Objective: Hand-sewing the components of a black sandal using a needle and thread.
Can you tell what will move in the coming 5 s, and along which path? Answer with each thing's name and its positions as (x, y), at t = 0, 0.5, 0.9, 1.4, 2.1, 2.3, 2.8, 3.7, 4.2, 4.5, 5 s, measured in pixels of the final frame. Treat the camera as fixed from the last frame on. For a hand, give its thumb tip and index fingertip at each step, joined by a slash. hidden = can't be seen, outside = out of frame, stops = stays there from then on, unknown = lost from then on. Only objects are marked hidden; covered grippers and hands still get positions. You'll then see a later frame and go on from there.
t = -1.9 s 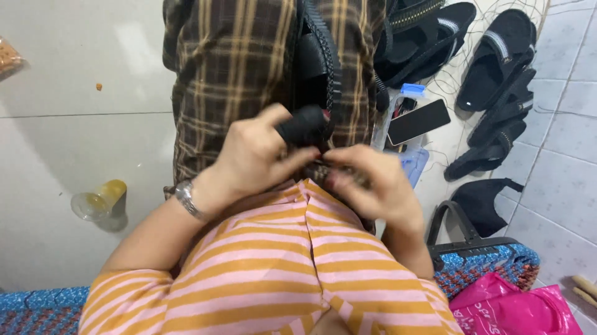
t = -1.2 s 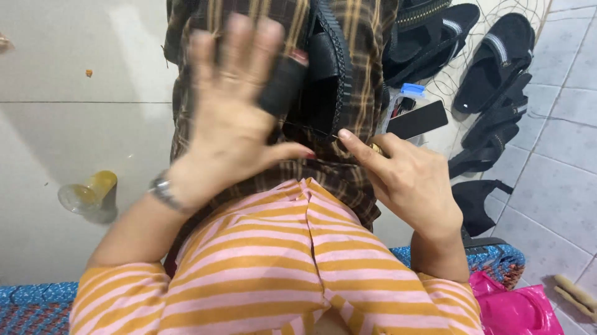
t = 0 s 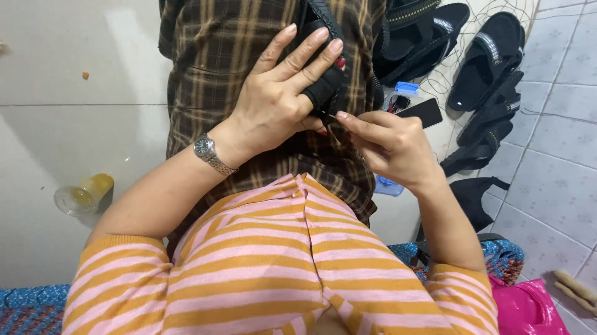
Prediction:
black sandal with stitched sole: (326, 51) (321, 70) (323, 70) (318, 67) (316, 70) (314, 75) (320, 67) (320, 68) (320, 77) (320, 77) (328, 68)
sewing awl with wooden handle: (347, 123) (341, 140) (341, 143) (380, 177) (336, 150) (501, 185) (357, 157) (350, 151) (367, 156) (365, 154) (364, 149)
thin black thread: hidden hidden (328, 135) (337, 155) (310, 162) (315, 156) (327, 143) (305, 138) (297, 137) (307, 139) hidden
left hand: (323, 123)/(316, 92) (301, 168)/(307, 157) (317, 155)/(322, 142) (326, 139)/(328, 118) (304, 165)/(304, 155) (152, 62)/(104, 53) (319, 137)/(292, 140) (317, 150)/(303, 127) (79, 72)/(55, 80) (304, 168)/(305, 73) (338, 140)/(333, 85)
right hand: (355, 133)/(339, 116) (351, 154)/(347, 142) (357, 156)/(345, 139) (342, 181)/(350, 175) (320, 161)/(313, 151) (505, 157)/(492, 159) (331, 147)/(333, 147) (325, 147)/(333, 135) (362, 166)/(343, 142) (360, 166)/(337, 140) (360, 163)/(343, 131)

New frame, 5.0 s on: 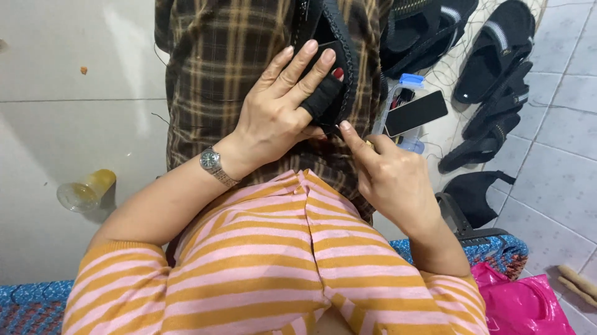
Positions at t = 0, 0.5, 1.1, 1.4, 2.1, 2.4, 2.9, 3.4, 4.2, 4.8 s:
black sandal with stitched sole: (328, 58) (322, 57) (321, 69) (317, 68) (319, 67) (326, 68) (321, 67) stops
sewing awl with wooden handle: (366, 143) (342, 131) (338, 143) (331, 138) (378, 167) (393, 173) (351, 175) (535, 166) (365, 143) (371, 145)
thin black thread: hidden hidden hidden (313, 134) (338, 152) (351, 154) (324, 158) hidden hidden (293, 128)
left hand: (338, 134)/(334, 76) (329, 130)/(329, 73) (304, 172)/(312, 166) (307, 145)/(310, 132) (326, 142)/(326, 121) (335, 140)/(334, 117) (308, 178)/(310, 168) (233, 107)/(225, 80) (317, 111)/(286, 121) (109, 35)/(81, 70)
right hand: (362, 158)/(344, 125) (356, 144)/(339, 126) (350, 155)/(343, 145) (346, 153)/(336, 140) (343, 172)/(347, 169) (362, 182)/(364, 187) (321, 171)/(314, 157) (540, 148)/(542, 124) (334, 130)/(336, 136) (367, 159)/(353, 136)

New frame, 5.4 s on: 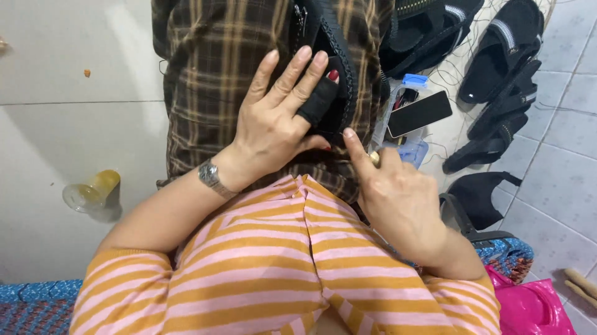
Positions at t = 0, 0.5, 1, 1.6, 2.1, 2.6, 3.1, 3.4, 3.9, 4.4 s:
black sandal with stitched sole: (328, 63) (326, 58) (312, 78) (314, 69) (311, 73) (315, 73) (308, 74) (312, 69) (311, 71) (310, 77)
sewing awl with wooden handle: (373, 157) (343, 138) (329, 151) (376, 166) (381, 186) (382, 169) (370, 170) (363, 170) (356, 155) (366, 161)
thin black thread: hidden hidden hidden (341, 161) (337, 162) (326, 155) (282, 131) (315, 150) (320, 138) (281, 134)
left hand: (340, 142)/(332, 80) (339, 141)/(291, 117) (298, 173)/(294, 157) (314, 163)/(320, 141) (323, 147)/(323, 124) (306, 141)/(306, 141) (60, 43)/(39, 75) (290, 157)/(288, 140) (300, 107)/(293, 121) (76, 43)/(75, 47)
right hand: (368, 172)/(348, 133) (361, 160)/(343, 134) (334, 169)/(325, 154) (402, 204)/(370, 174) (345, 180)/(347, 175) (359, 168)/(348, 162) unknown

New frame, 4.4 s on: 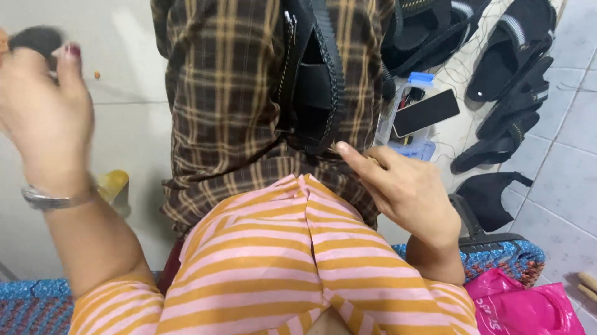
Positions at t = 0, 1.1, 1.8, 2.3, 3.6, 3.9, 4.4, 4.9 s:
black sandal with stitched sole: (312, 74) (326, 61) (312, 68) (315, 74) (315, 72) (315, 71) (315, 71) (311, 75)
sewing awl with wooden handle: (369, 159) (354, 141) (337, 145) (336, 148) (372, 176) (372, 173) (376, 172) (584, 184)
thin black thread: (285, 132) hidden hidden hidden (336, 165) (342, 164) (321, 163) hidden
left hand: (83, 43)/(82, 47) (331, 141)/(299, 110) (308, 185)/(306, 170) (295, 173)/(288, 172) (324, 155)/(327, 123) (322, 152)/(327, 128) (313, 171)/(312, 156) (146, 75)/(112, 60)
right hand: (363, 171)/(342, 146) (360, 162)/(346, 133) (350, 163)/(345, 152) (347, 159)/(343, 151) (340, 175)/(345, 171) (338, 178)/(345, 176) (348, 171)/(340, 164) (566, 152)/(574, 147)

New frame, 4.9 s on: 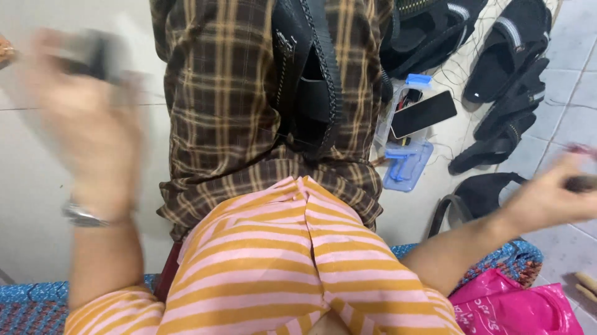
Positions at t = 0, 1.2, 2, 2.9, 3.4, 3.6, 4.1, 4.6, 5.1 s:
black sandal with stitched sole: (308, 76) (308, 76) (317, 65) (307, 72) stops
sewing awl with wooden handle: (580, 183) (346, 157) (360, 145) (338, 154) (333, 147) (332, 144) (334, 142) (333, 146) (350, 154)
thin black thread: hidden (142, 99) hidden hidden hidden (310, 139) (310, 140) (311, 142) (325, 151)
left hand: (145, 77)/(111, 63) (114, 83)/(123, 96) (330, 148)/(304, 117) (301, 166)/(289, 152) (298, 153)/(306, 142) (300, 145)/(303, 131) (301, 156)/(281, 149) (301, 149)/(304, 144) (299, 148)/(300, 134)
right hand: (563, 151)/(570, 146) (354, 186)/(334, 165) (359, 160)/(340, 133) (312, 182)/(318, 160) (344, 158)/(338, 148) (345, 153)/(339, 144) (346, 151)/(342, 142) (343, 157)/(339, 146) (376, 173)/(360, 152)

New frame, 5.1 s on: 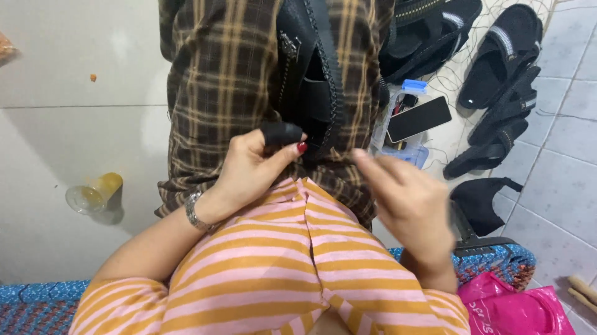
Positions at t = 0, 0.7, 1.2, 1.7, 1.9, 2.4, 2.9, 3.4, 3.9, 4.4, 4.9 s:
black sandal with stitched sole: (311, 74) (313, 70) (313, 72) (313, 73) (315, 74) (309, 77) (289, 111) (285, 108) (285, 107) (279, 105) (282, 112)
sewing awl with wooden handle: (351, 156) (332, 142) (337, 140) (387, 177) (377, 176) (454, 144) (310, 174) (310, 172) (312, 165) (288, 157) (303, 157)
thin black thread: (326, 154) (298, 135) (321, 142) (341, 161) (339, 161) hidden hidden hidden hidden hidden (258, 161)
left hand: (301, 151)/(302, 137) (310, 163)/(312, 157) (309, 158)/(315, 147) (320, 149)/(321, 123) (327, 150)/(321, 123) (335, 160)/(298, 144) (295, 182)/(267, 188) (291, 183)/(263, 190) (289, 177)/(265, 182) (287, 179)/(263, 178) (237, 176)/(233, 173)
right hand: (376, 176)/(361, 154) (346, 157)/(335, 138) (359, 163)/(345, 145) (346, 187)/(354, 172) (344, 175)/(348, 173) (436, 143)/(446, 133) (319, 186)/(299, 167) (318, 183)/(294, 165) (312, 178)/(288, 162) (293, 169)/(271, 148) (299, 168)/(290, 134)

